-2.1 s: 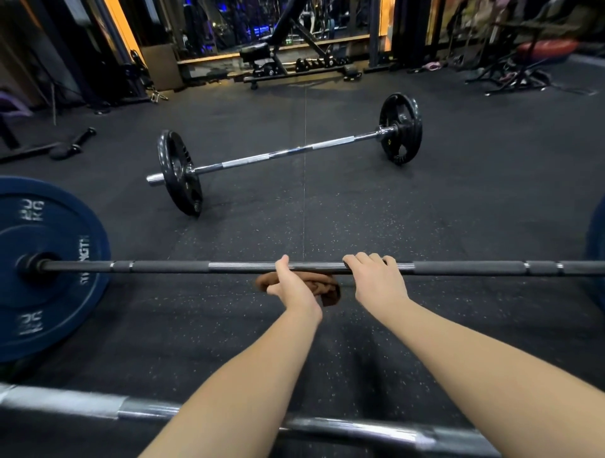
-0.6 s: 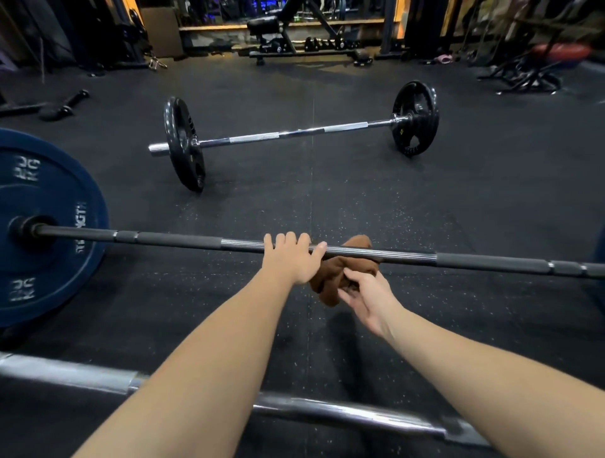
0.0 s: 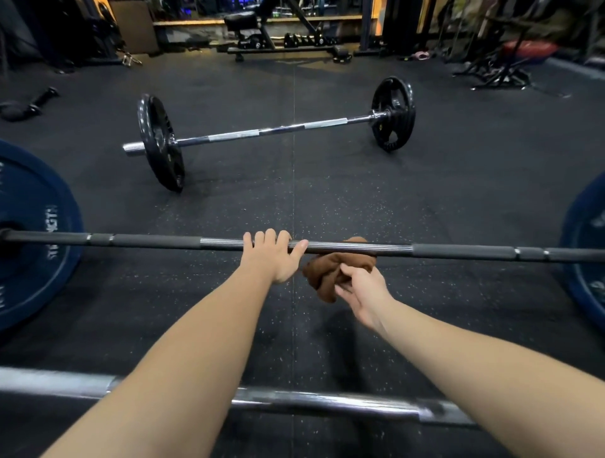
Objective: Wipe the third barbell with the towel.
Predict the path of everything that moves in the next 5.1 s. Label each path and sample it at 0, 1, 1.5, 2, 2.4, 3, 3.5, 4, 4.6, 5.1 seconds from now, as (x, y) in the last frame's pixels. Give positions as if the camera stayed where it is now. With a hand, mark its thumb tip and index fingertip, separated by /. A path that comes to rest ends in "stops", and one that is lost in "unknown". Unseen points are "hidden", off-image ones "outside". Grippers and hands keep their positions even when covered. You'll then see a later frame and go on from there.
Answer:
brown towel: (337, 268) (351, 265) (392, 269) (372, 270) (379, 272) (427, 272) (435, 271) (473, 273) (485, 277) (442, 288)
left hand: (301, 241)/(284, 240) (301, 241)/(284, 243) (301, 241)/(284, 245) (300, 242)/(286, 243) (345, 237)/(331, 204) (387, 258)/(371, 238) (390, 255)/(371, 241) (394, 256)/(369, 239) (386, 254)/(365, 240) (387, 253)/(366, 239)
right hand: (343, 268)/(345, 254) (352, 271)/(354, 255) (396, 271)/(399, 251) (374, 264)/(380, 250) (380, 264)/(398, 260) (431, 270)/(443, 267) (447, 268)/(445, 268) (479, 275)/(489, 271) (496, 274)/(507, 272) (457, 277)/(467, 275)

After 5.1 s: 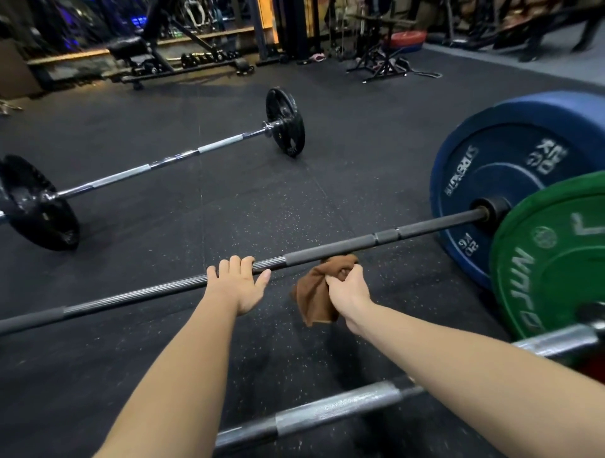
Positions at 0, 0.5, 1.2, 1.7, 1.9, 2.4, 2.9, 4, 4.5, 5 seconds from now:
brown towel: (322, 287) (344, 278) (365, 267) (399, 256) (400, 255) (389, 259) (440, 247) (471, 228) (454, 231) (433, 237)
right hand: (332, 274)/(343, 269) (356, 269)/(367, 262) (373, 255)/(384, 254) (405, 248)/(419, 243) (409, 251)/(421, 244) (396, 253)/(403, 245) (442, 247)/(455, 233) (478, 215)/(500, 220) (454, 220)/(477, 210) (436, 227)/(450, 218)

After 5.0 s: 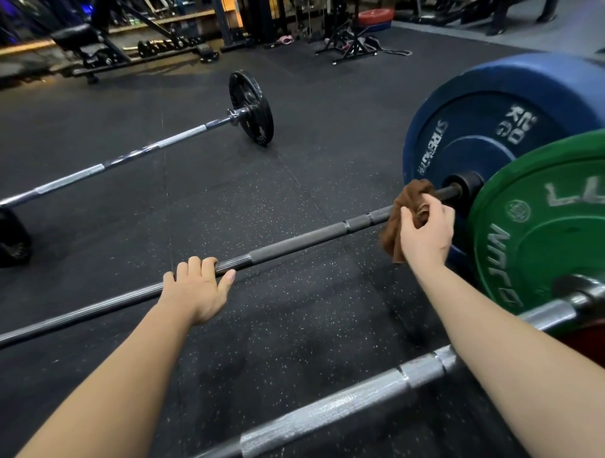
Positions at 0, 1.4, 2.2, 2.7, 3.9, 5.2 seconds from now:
brown towel: (406, 219) (334, 247) (343, 243) (374, 230) (360, 241) (350, 243)
right hand: (408, 209)/(422, 197) (328, 245)/(340, 218) (340, 238)/(351, 216) (371, 224)/(387, 207) (357, 235)/(371, 216) (352, 235)/(366, 216)

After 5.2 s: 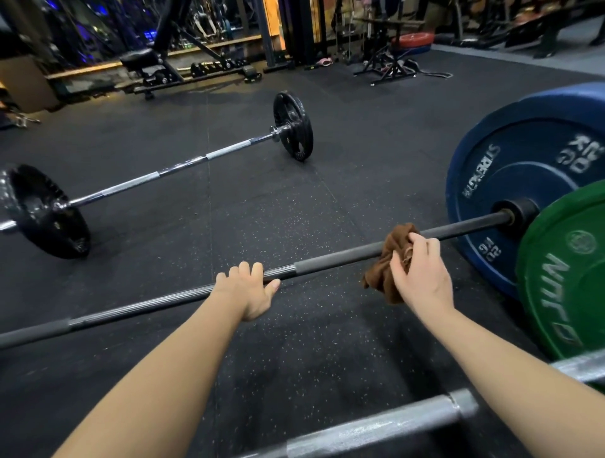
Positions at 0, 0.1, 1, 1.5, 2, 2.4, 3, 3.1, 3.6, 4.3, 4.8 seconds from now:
brown towel: (393, 263) (387, 266) (364, 277) (370, 272) (352, 268) (269, 306) (255, 300) (239, 310) (225, 303) (182, 301) (217, 291)
left hand: (275, 279)/(254, 276) (274, 279)/(254, 276) (272, 286)/(256, 270) (248, 293)/(233, 261) (231, 290)/(224, 275) (231, 290)/(223, 277) (229, 291)/(223, 277) (227, 294)/(224, 278) (226, 328)/(206, 260) (189, 304)/(172, 291) (221, 305)/(212, 289)
right hand: (396, 254)/(411, 237) (387, 257)/(400, 239) (358, 257)/(372, 244) (351, 252)/(364, 237) (349, 249)/(365, 244) (266, 285)/(278, 271) (250, 284)/(261, 271) (236, 289)/(248, 275) (215, 289)/(230, 279) (252, 286)/(271, 274) (254, 285)/(274, 274)

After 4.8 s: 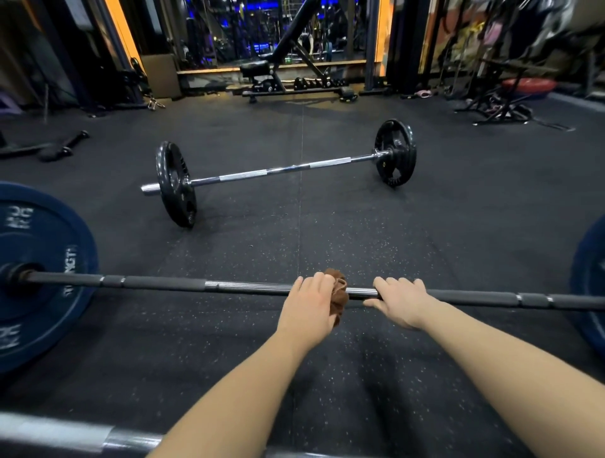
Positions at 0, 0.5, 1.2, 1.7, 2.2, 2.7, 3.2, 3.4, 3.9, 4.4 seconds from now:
brown towel: (333, 295) (284, 292) (272, 297) (302, 295) (224, 290) (242, 295) (233, 290) (236, 289) (190, 281) (180, 289)
left hand: (334, 309)/(329, 292) (287, 303)/(278, 284) (275, 297)/(263, 283) (310, 305)/(297, 287) (229, 290)/(215, 282) (248, 284)/(236, 277) (232, 294)/(222, 284) (238, 296)/(230, 282) (199, 288)/(185, 279) (183, 277)/(167, 272)
right hand: (365, 298)/(382, 294) (365, 298)/(384, 295) (364, 298)/(384, 294) (363, 297)/(382, 293) (364, 297)/(384, 291) (366, 296)/(387, 294) (292, 305)/(309, 279) (264, 296)/(283, 284) (267, 291)/(288, 286) (264, 290)/(286, 288)

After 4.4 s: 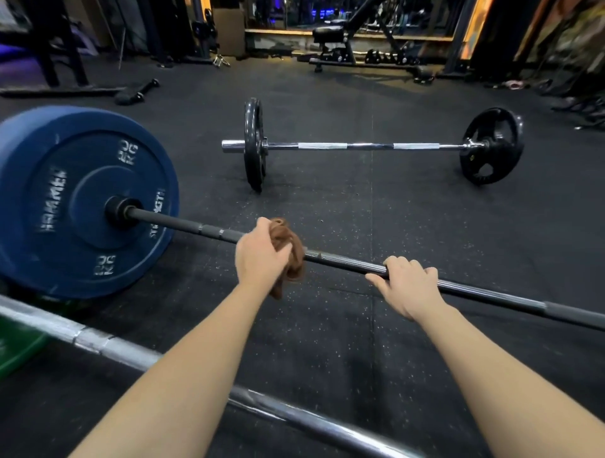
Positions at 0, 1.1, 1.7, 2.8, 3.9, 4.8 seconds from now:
brown towel: (285, 253) (277, 251) (294, 271) (227, 247) (197, 231) (189, 241)
left hand: (288, 242)/(275, 234) (273, 267)/(270, 244) (292, 277)/(291, 253) (229, 233)/(224, 223) (211, 225)/(201, 213) (173, 237)/(178, 219)
right hand: (369, 272)/(389, 274) (297, 258)/(312, 256) (312, 258)/(313, 255) (307, 256)/(316, 254) stops

